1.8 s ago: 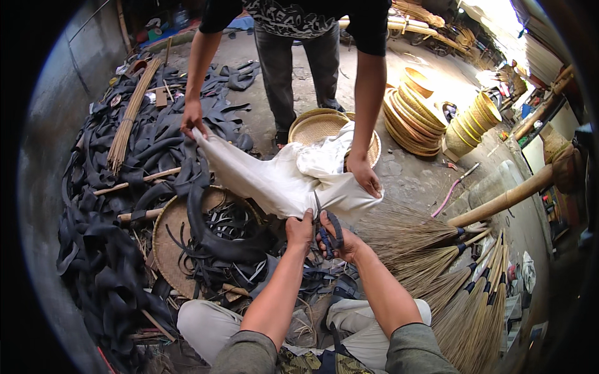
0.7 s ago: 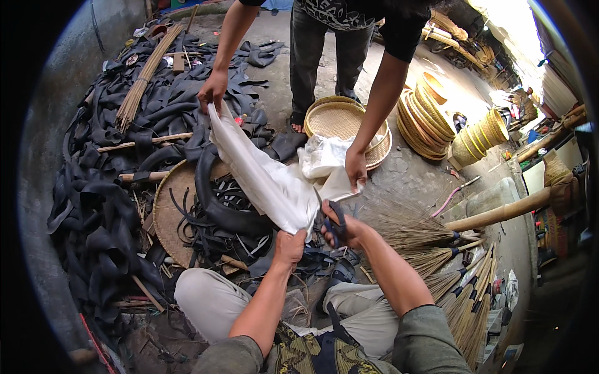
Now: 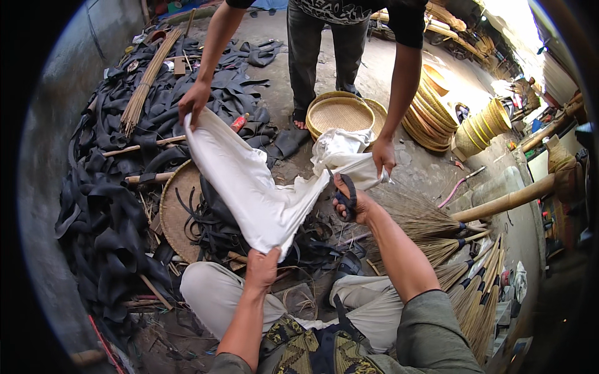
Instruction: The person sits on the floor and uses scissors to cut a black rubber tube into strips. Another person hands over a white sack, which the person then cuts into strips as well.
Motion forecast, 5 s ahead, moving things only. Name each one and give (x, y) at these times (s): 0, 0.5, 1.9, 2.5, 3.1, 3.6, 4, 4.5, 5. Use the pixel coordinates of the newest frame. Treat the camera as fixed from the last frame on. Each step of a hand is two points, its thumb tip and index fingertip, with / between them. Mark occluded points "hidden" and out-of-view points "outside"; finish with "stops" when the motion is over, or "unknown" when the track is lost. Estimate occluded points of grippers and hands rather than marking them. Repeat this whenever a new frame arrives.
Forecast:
dark-handled scissors: (343, 194) (357, 200) (374, 186) (357, 178) (335, 180) (370, 175) (372, 175) (370, 188) (351, 187)
large white sack: (257, 194) (236, 183) (239, 198) (229, 196) (220, 188) (256, 157) (283, 154) (302, 162) (286, 174)
left hand: (278, 248)/(280, 237) (243, 229)/(241, 218) (244, 259)/(247, 246) (222, 267)/(224, 253) (200, 272)/(200, 263) (240, 196)/(225, 194) (356, 176)/(352, 165) (347, 188)/(345, 185) (314, 200)/(312, 197)
right hand: (343, 172)/(337, 198) (360, 186)/(346, 215) (361, 175)/(381, 200) (344, 174)/(367, 194) (317, 171)/(329, 190) (358, 167)/(373, 190) (365, 168)/(372, 191) (363, 176)/(369, 201) (343, 175)/(349, 202)

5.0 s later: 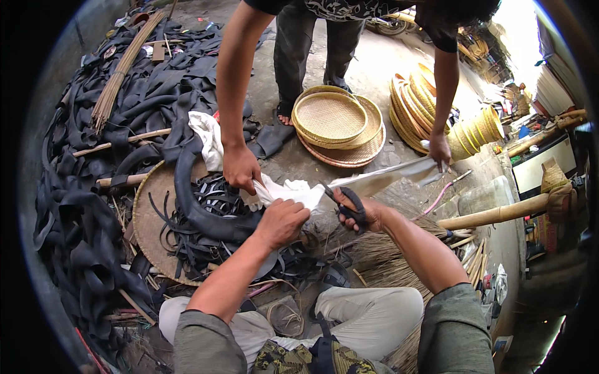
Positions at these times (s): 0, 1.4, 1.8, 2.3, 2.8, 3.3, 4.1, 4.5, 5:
dark-handled scissors: (345, 205) (318, 148) (338, 134) (340, 116) (356, 129) (382, 233) (352, 251) (361, 244) (377, 234)
large white sack: (271, 187) (227, 181) (245, 180) (256, 175) (230, 196) (216, 201) (226, 180) (186, 49) (217, 125)
left hand: (303, 217)/(302, 214) (188, 233)/(196, 222) (193, 239)/(199, 226) (182, 240)/(189, 228) (154, 237)/(160, 227) (195, 213)/(187, 204) (183, 169)/(187, 176) (117, 36)/(124, 30) (194, 170)/(193, 172)
right hand: (338, 191)/(342, 220) (317, 125)/(309, 152) (331, 115)/(326, 141) (339, 104)/(331, 130) (350, 118)/(348, 143) (381, 240)/(388, 238) (360, 270)/(372, 260) (363, 261)/(375, 252) (378, 249)/(386, 243)

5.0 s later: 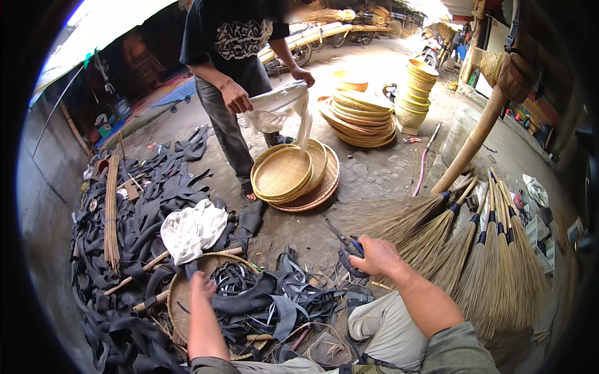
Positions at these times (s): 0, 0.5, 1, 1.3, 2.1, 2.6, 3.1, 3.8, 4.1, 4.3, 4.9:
dark-handled scissors: (346, 247) (355, 220) (361, 212) (352, 223) (333, 232) (306, 204) (322, 194) (335, 198) (329, 200) (333, 200) (333, 203)
left hand: (200, 271)/(202, 273) (263, 282)/(268, 285) (278, 309)/(279, 313) (293, 321)/(277, 326) (282, 306)/(282, 309) (285, 310)/(283, 311) (263, 275)/(261, 277) (264, 276)/(267, 283) (281, 312)/(270, 315) (287, 313)/(273, 315) (267, 166)/(276, 172)
right hand: (351, 258)/(362, 249) (352, 222)/(354, 229) (349, 211)/(357, 220) (343, 231)/(356, 233) (327, 243)/(341, 243) (294, 204)/(305, 217) (317, 188)/(313, 206) (327, 199)/(327, 212) (322, 200)/(327, 216) (325, 202)/(328, 212) (326, 207)/(324, 213)

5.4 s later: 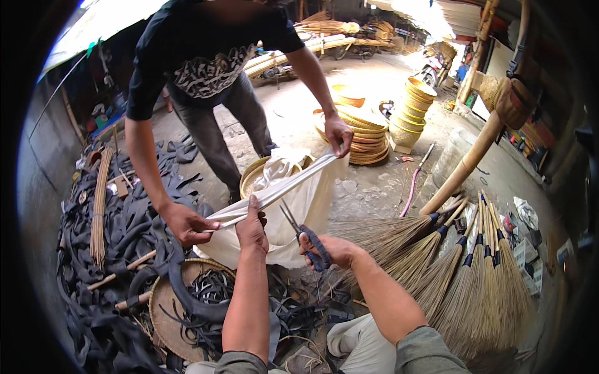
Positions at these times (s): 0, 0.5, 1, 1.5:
dark-handled scissors: (307, 240) (297, 237) (291, 257) (283, 283)
large white sack: (281, 210) (228, 254) (207, 282) (200, 296)
left hand: (253, 196)/(255, 200) (250, 217)/(265, 216) (255, 235)/(277, 242) (249, 251)/(272, 258)
right hand: (300, 235)/(302, 254) (293, 227)/(298, 253) (285, 239)/(291, 269) (270, 263)/(286, 287)

